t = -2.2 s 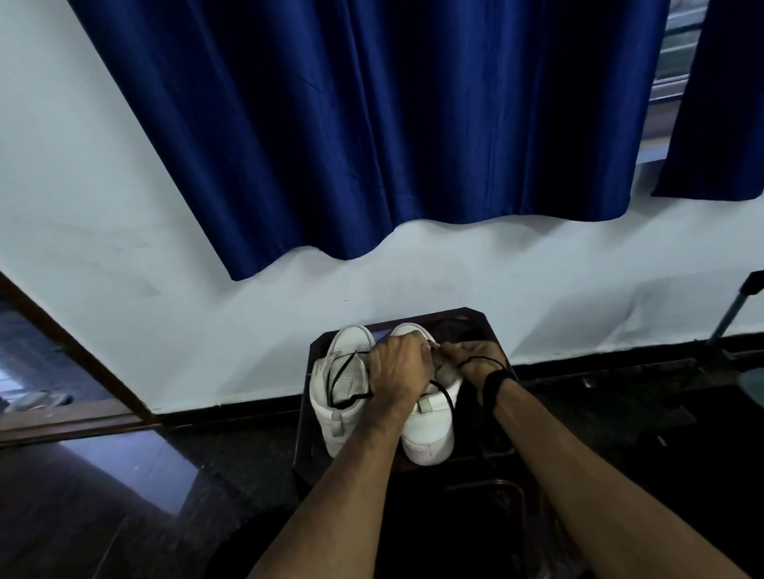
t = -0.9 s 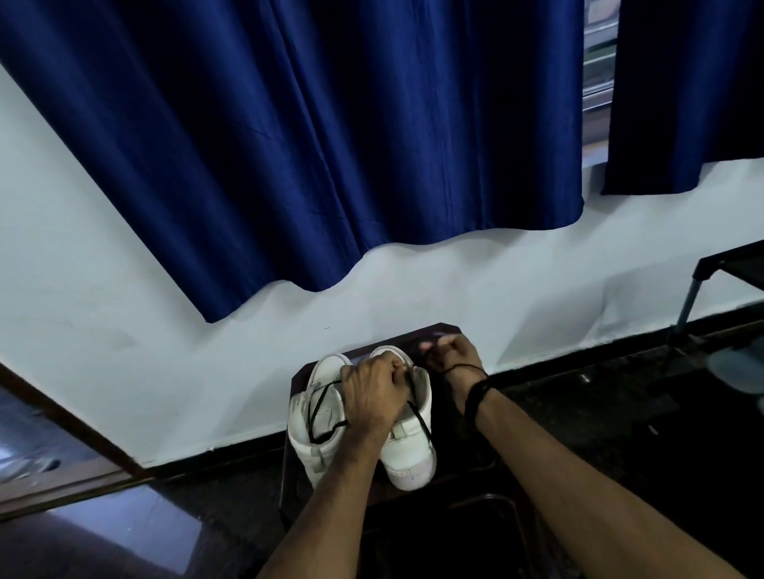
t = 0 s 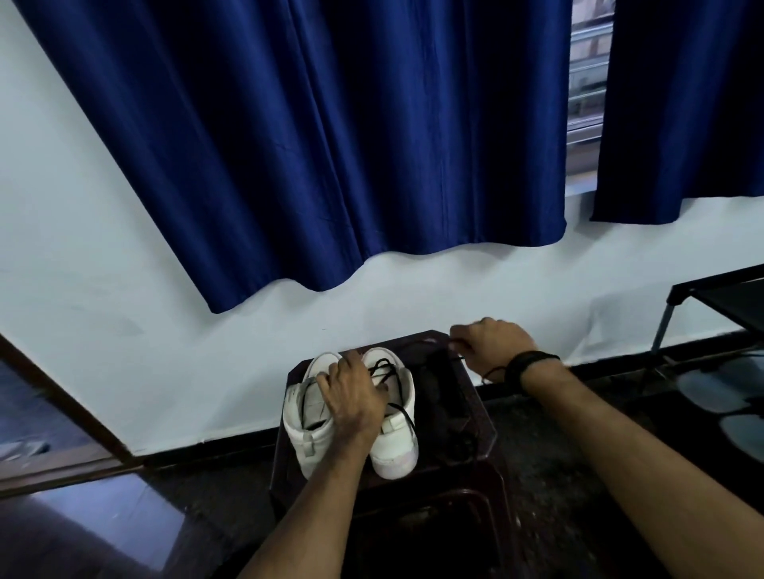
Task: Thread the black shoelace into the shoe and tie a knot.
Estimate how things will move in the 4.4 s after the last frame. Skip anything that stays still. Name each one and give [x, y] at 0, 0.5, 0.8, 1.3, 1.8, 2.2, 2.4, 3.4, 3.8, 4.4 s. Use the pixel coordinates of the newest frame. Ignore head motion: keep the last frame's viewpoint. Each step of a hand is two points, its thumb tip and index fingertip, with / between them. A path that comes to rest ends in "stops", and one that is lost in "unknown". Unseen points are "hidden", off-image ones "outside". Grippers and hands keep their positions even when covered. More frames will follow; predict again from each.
black shoelace: [400, 368] [419, 343] [391, 375] [389, 389] [371, 341] [404, 352] [376, 369] [365, 352] [369, 373] [366, 376]
left hand: [382, 387]/[359, 364] [374, 388]/[359, 376] [377, 386]/[366, 375] [372, 358]/[363, 363] [351, 321]/[353, 335] [351, 357]/[359, 376] [332, 364]/[334, 383] [358, 338]/[358, 363] [346, 381]/[352, 392] [351, 386]/[351, 384]
right hand: [454, 339]/[458, 344] [449, 313]/[448, 328] [448, 326]/[451, 349] [421, 364]/[425, 341] [390, 338]/[381, 350] [427, 296]/[411, 304] [434, 327]/[424, 339] [372, 348]/[371, 354] [382, 357]/[373, 361] [380, 372]/[375, 370]

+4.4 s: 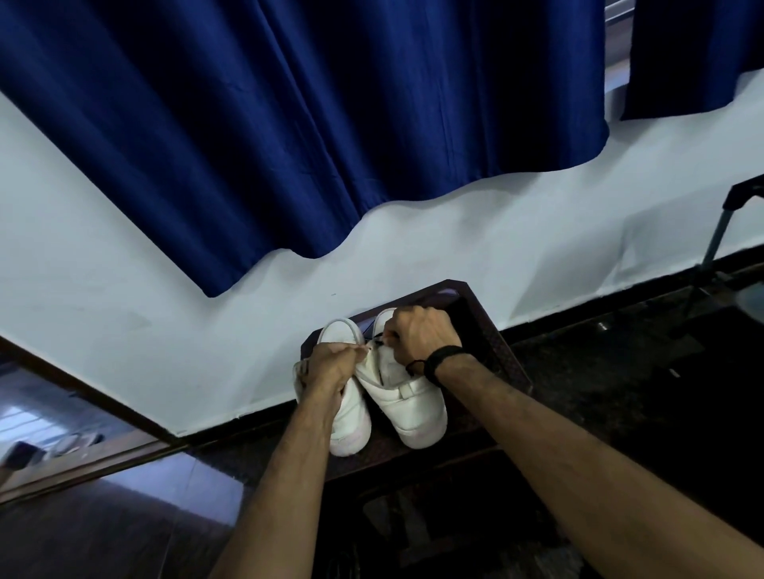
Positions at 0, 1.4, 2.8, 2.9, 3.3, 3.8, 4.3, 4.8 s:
black shoelace: [380, 340] [373, 348] [339, 352] [354, 349] [380, 341] [381, 339] [388, 339] [394, 304]
left hand: [366, 353]/[365, 351] [361, 345]/[363, 353] [295, 342]/[253, 324] [326, 341]/[312, 306] [347, 340]/[349, 348] [343, 353]/[351, 350] [343, 329]/[335, 334] [383, 288]/[403, 299]
right hand: [395, 335]/[389, 333] [381, 329]/[383, 323] [403, 348]/[402, 335] [400, 334]/[393, 318] [404, 335]/[402, 314] [401, 325]/[408, 321] [396, 317]/[418, 329] [382, 273]/[372, 290]

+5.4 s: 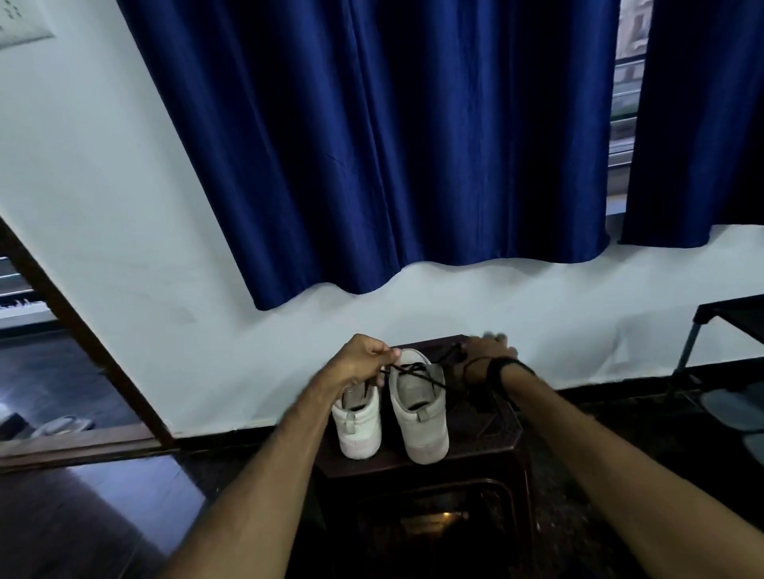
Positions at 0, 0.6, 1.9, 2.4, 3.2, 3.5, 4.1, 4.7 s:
black shoelace: [414, 372] [425, 365] [401, 371] [394, 373] [393, 373] [393, 374] [394, 373] [379, 370]
left hand: [399, 350]/[398, 364] [419, 361]/[413, 371] [382, 383]/[384, 378] [387, 377]/[388, 375] [388, 373]/[385, 377] [388, 376]/[386, 382] [383, 370]/[390, 377] [365, 363]/[354, 373]
right hand: [454, 365]/[459, 347] [426, 375]/[415, 348] [414, 360]/[412, 359] [405, 363]/[410, 363] [409, 361]/[409, 362] [404, 365]/[408, 365] [402, 365]/[408, 364] [418, 362]/[414, 358]

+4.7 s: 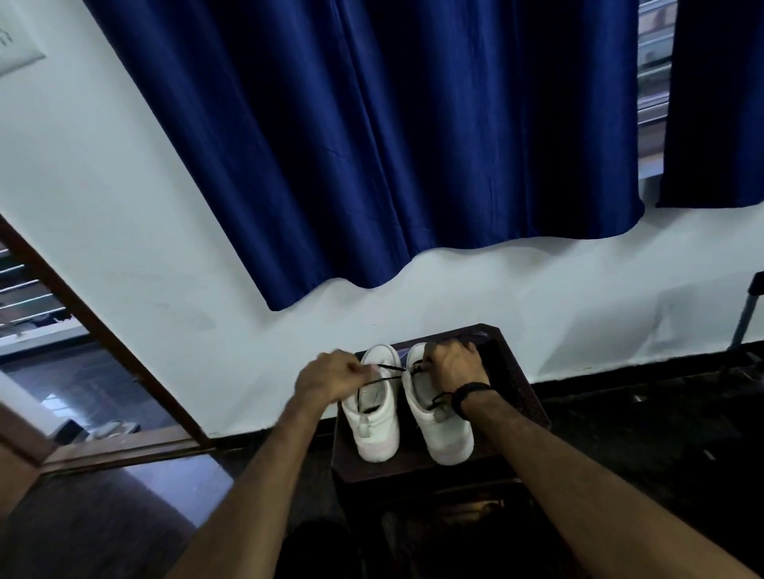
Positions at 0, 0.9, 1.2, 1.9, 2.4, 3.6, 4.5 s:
black shoelace: [392, 369] [388, 371] [381, 377] [385, 357] [365, 352] [429, 368] [384, 370]
left hand: [375, 363]/[366, 373] [374, 383]/[372, 386] [346, 410]/[338, 410] [368, 323]/[356, 339] [344, 323]/[348, 320] [407, 346]/[410, 349] [430, 359]/[428, 359]
right hand: [433, 358]/[429, 353] [445, 381]/[438, 356] [443, 377]/[439, 352] [443, 379]/[438, 359] [384, 365]/[373, 379] [443, 367]/[450, 372] [455, 370]/[441, 370]

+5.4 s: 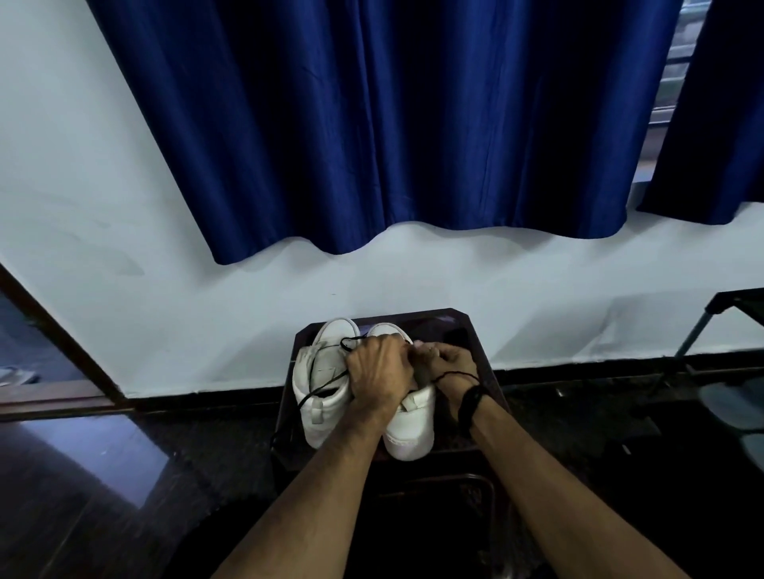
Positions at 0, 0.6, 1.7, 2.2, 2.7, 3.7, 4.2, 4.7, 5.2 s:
black shoelace: [350, 346] [330, 368] [410, 351] [406, 350] [390, 353] [423, 353] [409, 350] [331, 366] [334, 363]
left hand: [402, 343]/[396, 345] [405, 355]/[400, 354] [375, 366]/[378, 339] [378, 364]/[377, 348] [373, 317]/[381, 318] [421, 345]/[422, 372] [389, 347]/[397, 343] [409, 347]/[402, 351] [411, 346]/[403, 356]
right hand: [413, 339]/[410, 352] [442, 324]/[434, 337] [470, 345]/[475, 349] [475, 352]/[483, 359] [401, 354]/[407, 351] [419, 358]/[424, 358] [433, 364]/[432, 367] [431, 368]/[420, 357] [428, 369]/[420, 361]

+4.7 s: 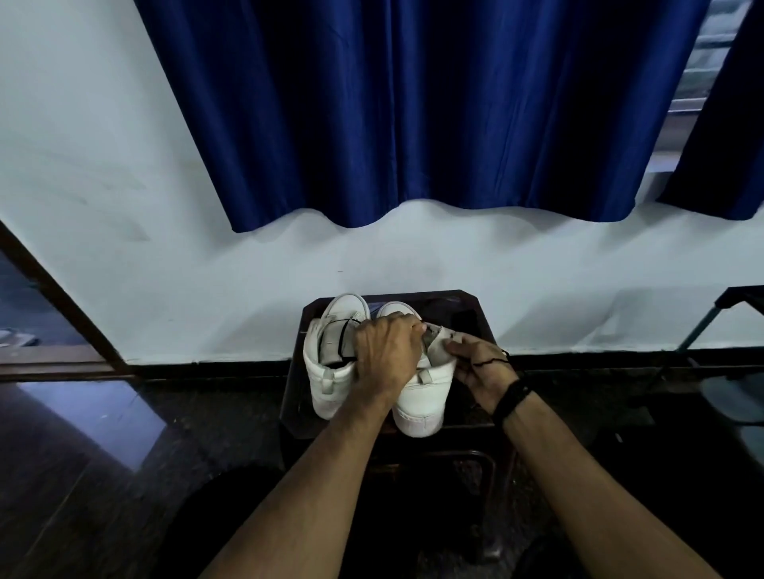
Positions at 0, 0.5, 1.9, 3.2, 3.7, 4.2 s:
black shoelace: [343, 338] [345, 335] [346, 337] [475, 353] [528, 380] [442, 354]
left hand: [421, 323]/[413, 327] [424, 322]/[415, 332] [429, 332]/[419, 342] [407, 345]/[398, 320] [463, 358]/[458, 362] [433, 358]/[434, 342]
right hand: [442, 345]/[432, 334] [438, 346]/[431, 337] [448, 327]/[445, 333] [499, 365]/[511, 386] [520, 368]/[534, 383] [475, 402]/[495, 421]

